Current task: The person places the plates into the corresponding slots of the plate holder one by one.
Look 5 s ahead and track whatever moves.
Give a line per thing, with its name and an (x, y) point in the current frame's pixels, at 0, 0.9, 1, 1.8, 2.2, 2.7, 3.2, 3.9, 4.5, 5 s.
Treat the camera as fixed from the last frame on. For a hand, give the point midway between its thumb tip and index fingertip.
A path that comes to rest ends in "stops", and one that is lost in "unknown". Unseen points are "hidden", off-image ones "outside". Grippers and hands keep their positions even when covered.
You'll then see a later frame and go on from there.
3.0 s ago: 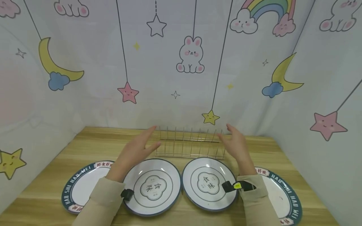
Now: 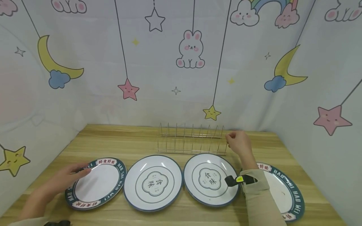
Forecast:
white plate with teal lettered rim: (96, 183) (97, 182) (97, 182) (96, 166) (101, 150) (112, 140) (126, 133) (137, 128) (144, 127) (148, 124)
left hand: (88, 165) (84, 167) (83, 167) (74, 158) (80, 144) (90, 136) (104, 129) (117, 125) (125, 122) (131, 118)

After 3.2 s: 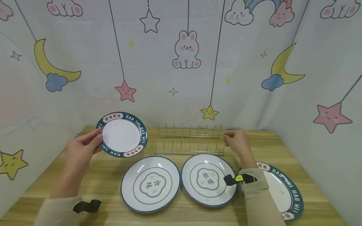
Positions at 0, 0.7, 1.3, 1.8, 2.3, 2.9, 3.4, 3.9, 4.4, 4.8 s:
white plate with teal lettered rim: (122, 134) (132, 129) (140, 128) (144, 126) (148, 125) (151, 124) (157, 132) stops
left hand: (100, 131) (113, 126) (122, 123) (127, 119) (133, 118) (137, 117) (147, 124) (150, 128) (150, 128) (146, 130)

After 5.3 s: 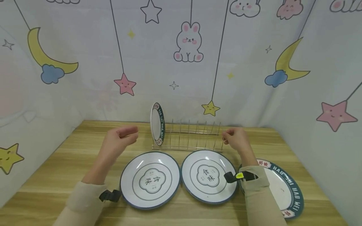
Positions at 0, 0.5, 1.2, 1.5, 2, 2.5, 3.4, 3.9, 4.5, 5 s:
left hand: (136, 130) (129, 137) (128, 150) (128, 153) (131, 157) (131, 159) (134, 162) (134, 162) (132, 163) (132, 158)

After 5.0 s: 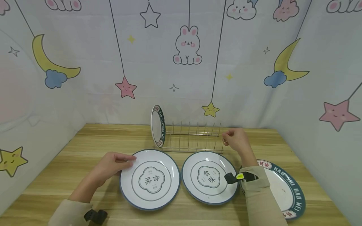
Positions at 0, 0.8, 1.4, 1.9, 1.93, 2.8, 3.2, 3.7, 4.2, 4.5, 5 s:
blue-rimmed plate with flower emblem: (150, 180) (150, 177) (150, 174) (153, 169) (154, 168) (154, 145) (154, 139) (155, 135) (156, 129) (156, 128) (155, 124)
left hand: (133, 160) (132, 155) (131, 153) (132, 149) (132, 149) (129, 132) (128, 127) (129, 122) (128, 117) (128, 116) (130, 113)

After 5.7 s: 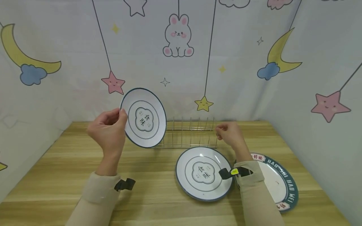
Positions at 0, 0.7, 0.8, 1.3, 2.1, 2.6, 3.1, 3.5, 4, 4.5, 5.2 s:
blue-rimmed plate with flower emblem: (143, 118) (143, 117) (145, 117) (150, 119) (155, 125) (157, 120) stops
left hand: (119, 108) (125, 109) (127, 109) (136, 111) (145, 115) (150, 119) (151, 122) (151, 122) (150, 122) (158, 125) (170, 135)

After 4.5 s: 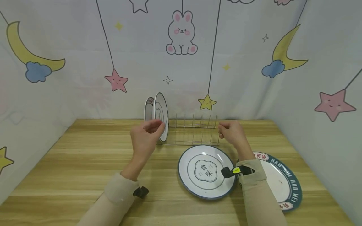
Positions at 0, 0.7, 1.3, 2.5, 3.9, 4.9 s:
left hand: (161, 123) (173, 133) (179, 140) (183, 152) (186, 157) (182, 157)

